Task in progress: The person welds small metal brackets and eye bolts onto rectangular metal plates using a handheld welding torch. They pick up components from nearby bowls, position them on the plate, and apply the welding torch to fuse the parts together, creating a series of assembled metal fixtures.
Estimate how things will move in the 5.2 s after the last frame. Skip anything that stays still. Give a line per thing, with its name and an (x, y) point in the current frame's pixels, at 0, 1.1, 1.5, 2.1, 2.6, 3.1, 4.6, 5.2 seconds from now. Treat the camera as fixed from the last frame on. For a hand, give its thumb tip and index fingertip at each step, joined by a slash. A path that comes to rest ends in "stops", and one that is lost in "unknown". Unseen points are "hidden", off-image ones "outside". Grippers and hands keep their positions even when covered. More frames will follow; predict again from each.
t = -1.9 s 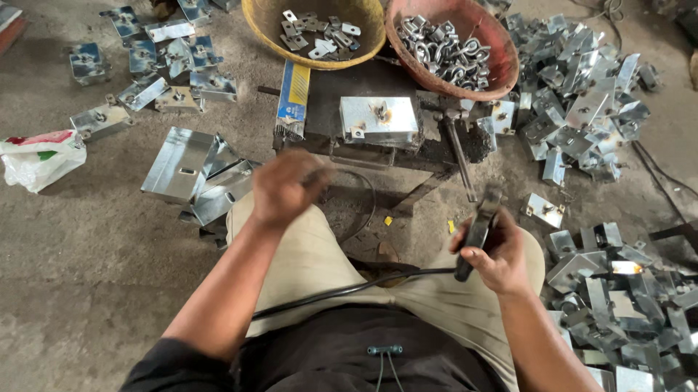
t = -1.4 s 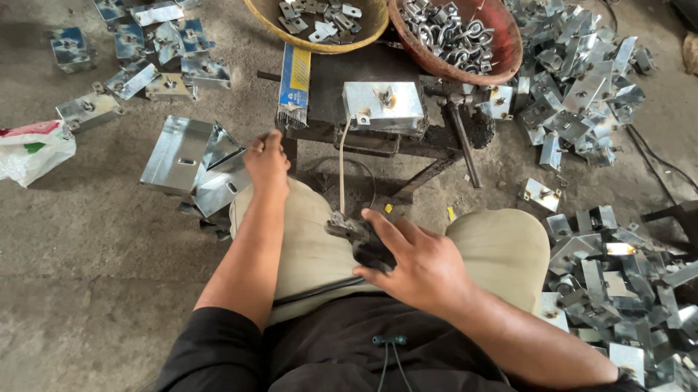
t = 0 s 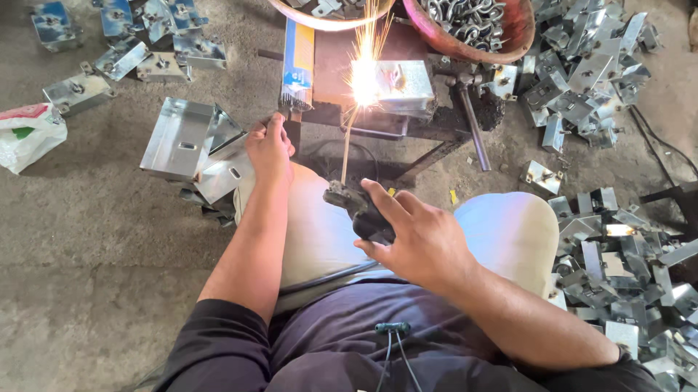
black welding torch with electrode rod: (360, 211) (355, 206) (351, 206) (353, 205) (352, 209) (353, 205) (524, 174) (521, 172)
left hand: (278, 116)/(280, 121) (278, 115)/(278, 119) (275, 114)/(274, 117) (275, 114)/(279, 120) (273, 114)/(276, 119) (272, 113)/(275, 120) (442, 106)/(439, 84) (401, 146)/(400, 129)
right hand: (359, 247)/(367, 180) (356, 236)/(363, 179) (356, 241)/(358, 179) (357, 240)/(358, 176) (354, 244)/(356, 179) (356, 240)/(358, 176) (551, 163)/(528, 155) (541, 162)/(523, 153)

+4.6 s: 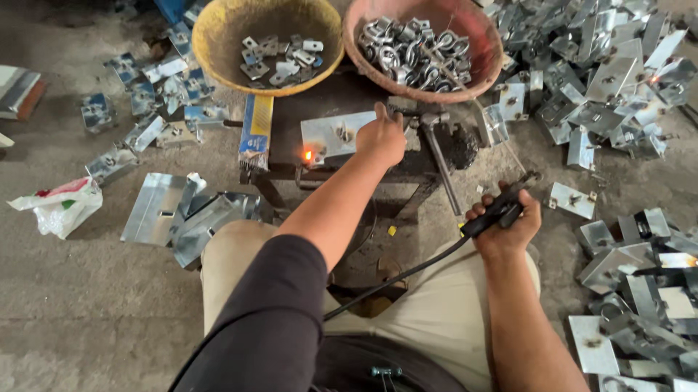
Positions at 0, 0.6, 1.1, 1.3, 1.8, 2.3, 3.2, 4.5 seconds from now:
black welding torch with electrode rod: (497, 209) (493, 207) (483, 212) (469, 209) (459, 209) (467, 204) (486, 213) (436, 237)
rectangular metal plate with welded tabs: (339, 136) (332, 136) (328, 145) (329, 142) (322, 143) stops
small metal bracket with hole: hidden hidden hidden hidden hidden (319, 217) (312, 186) (273, 172)
left hand: (399, 145)/(394, 122) (356, 194)/(355, 175) (300, 185)/(288, 116) (302, 175)/(283, 115) (310, 216)/(303, 213) (311, 231)/(317, 219) (302, 196)/(302, 201) (295, 176)/(298, 186)
right hand: (524, 195)/(501, 185) (513, 194)/(495, 184) (467, 208)/(489, 185) (443, 218)/(476, 192) (432, 214)/(468, 192) (441, 214)/(473, 187) (464, 214)/(496, 186) (408, 253)/(431, 227)

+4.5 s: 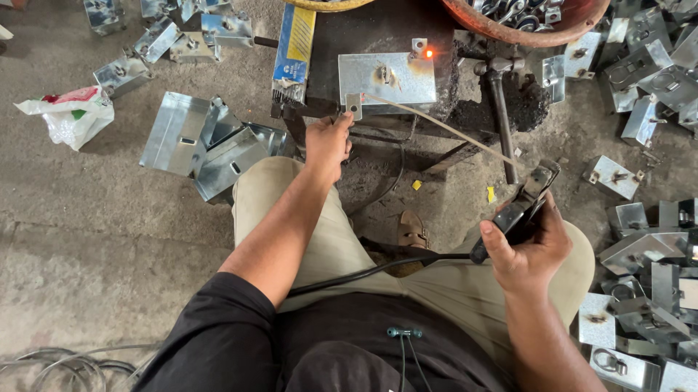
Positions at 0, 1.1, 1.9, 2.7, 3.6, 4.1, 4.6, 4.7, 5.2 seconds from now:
black welding torch with electrode rod: (521, 209) (525, 202) (530, 197) (541, 201) (267, 234) (260, 220) (257, 209) (257, 209) (246, 210)
small metal bracket with hole: (354, 106) hidden hidden (351, 104) (327, 102) stops
left hand: (349, 114)/(350, 125) (350, 113)/(348, 122) (352, 112)/(351, 122) (353, 107)/(352, 122) (392, 195)/(389, 178) (386, 193)/(383, 184) (382, 190)/(381, 180) (381, 189)/(382, 179) (392, 186)/(390, 172)
right hand: (485, 222)/(514, 197) (502, 208)/(527, 176) (514, 201)/(531, 173) (548, 212)/(558, 180) (284, 267)/(268, 227) (274, 251)/(262, 204) (272, 242)/(261, 196) (270, 241)/(260, 193) (263, 245)/(248, 196)

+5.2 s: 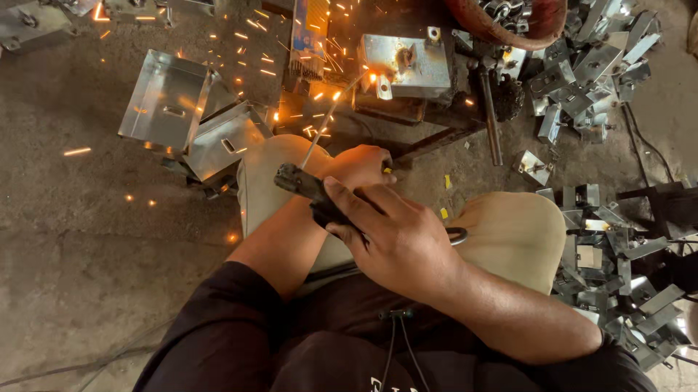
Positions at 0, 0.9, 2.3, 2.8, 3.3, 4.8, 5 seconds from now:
black welding torch with electrode rod: (316, 196) (332, 186) (632, 167) (570, 269) (558, 276) hidden hidden
rectangular metal plate with welded tabs: (406, 63) (406, 63) (406, 63) (387, 70) (386, 71) outside outside
slotted rectangular metal plate: (220, 94) (220, 94) (220, 94) (220, 94) (220, 94) (204, 86) (315, 106)
left hand: (393, 181)/(386, 168) (388, 179)/(384, 171) (396, 150)/(394, 138) (386, 104)/(385, 107) (395, 61)/(394, 73) (183, 89)/(178, 100) (260, 80)/(270, 91)
right hand: (330, 235)/(327, 181) (337, 224)/(337, 173) (662, 171)/(609, 149) (569, 262)/(548, 249) (550, 244)/(532, 241) (526, 144)/(524, 141) (490, 143)/(489, 139)

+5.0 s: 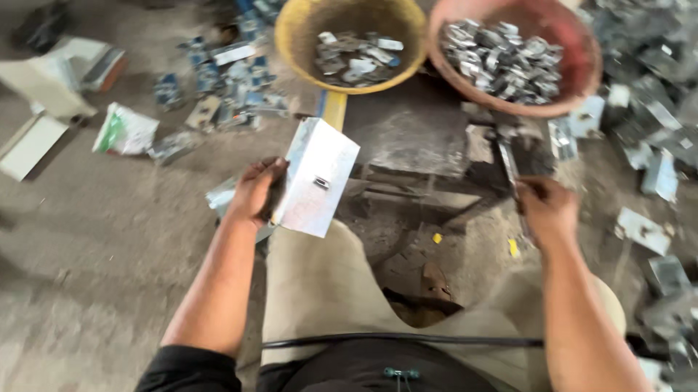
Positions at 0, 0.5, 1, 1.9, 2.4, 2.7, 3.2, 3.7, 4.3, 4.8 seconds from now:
slotted rectangular metal plate: (316, 177) (415, 157) (411, 171) stops
shiny metal eye ring fitting: hidden hidden hidden (513, 120) (484, 223) (475, 218) (436, 148) (413, 150) (411, 150) (418, 150)
metal-handled hammer: (510, 172) (510, 172) (510, 172) (510, 172) (510, 172) (510, 172) (510, 172) (510, 160) (655, 166) (463, 202)
left hand: (284, 162)/(293, 168) (430, 166)/(417, 169) (486, 119)/(471, 115) (500, 116)/(496, 117) (500, 214)/(498, 204) (496, 199)/(484, 202) (438, 135)/(439, 134) (419, 133)/(416, 128) (419, 133)/(415, 128) (423, 132)/(420, 127)
right hand: (520, 186)/(520, 181) (496, 200)/(500, 194) (490, 202)/(494, 193) (513, 192)/(557, 161) (460, 244)/(464, 233) (457, 250)/(458, 247) (499, 203)/(516, 185) (514, 198)/(523, 188) (619, 229)/(611, 217) (477, 247)/(479, 248)

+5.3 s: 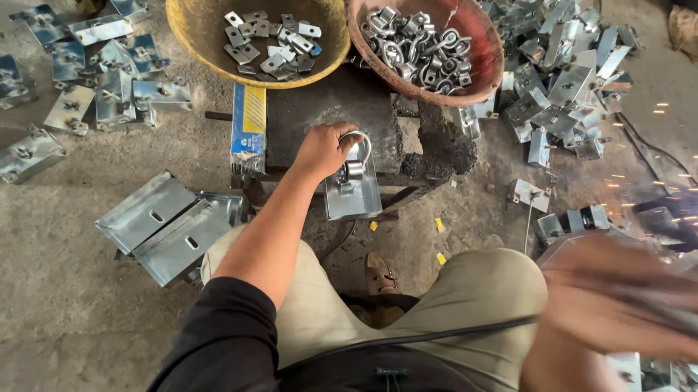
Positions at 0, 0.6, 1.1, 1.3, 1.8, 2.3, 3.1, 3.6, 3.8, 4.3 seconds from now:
black welding torch with electrode rod: (559, 313) (559, 313) (559, 313) (559, 313) (559, 313) (559, 313) (619, 260) (490, 212) (481, 204) (476, 205)
slotted rectangular metal plate: (352, 181) (352, 181) (357, 187) (361, 197) (370, 143) (366, 144) (360, 135) (353, 127) stops
shiny metal eye ring fitting: (354, 157) (350, 167) (350, 172) (354, 181) (360, 137) (357, 139) (351, 130) (342, 123) stops
metal-handled hammer: (654, 310) (610, 186) (410, 207) (458, 185) (479, 168) stops
left hand: (362, 139)/(356, 129) (351, 144)/(353, 131) (343, 149)/(341, 138) (351, 160)/(352, 152) (356, 196)/(353, 177) (354, 138)/(355, 128) (343, 127)/(345, 120) (332, 119)/(335, 116) stops
right hand: (507, 249)/(500, 239) (563, 247)/(533, 233) (421, 239)/(419, 251) (455, 222)/(451, 228) (458, 202)/(460, 191) (548, 248)/(554, 239) (635, 268)/(615, 251) (462, 213)/(486, 200) (448, 215)/(473, 203) (443, 217)/(469, 205)

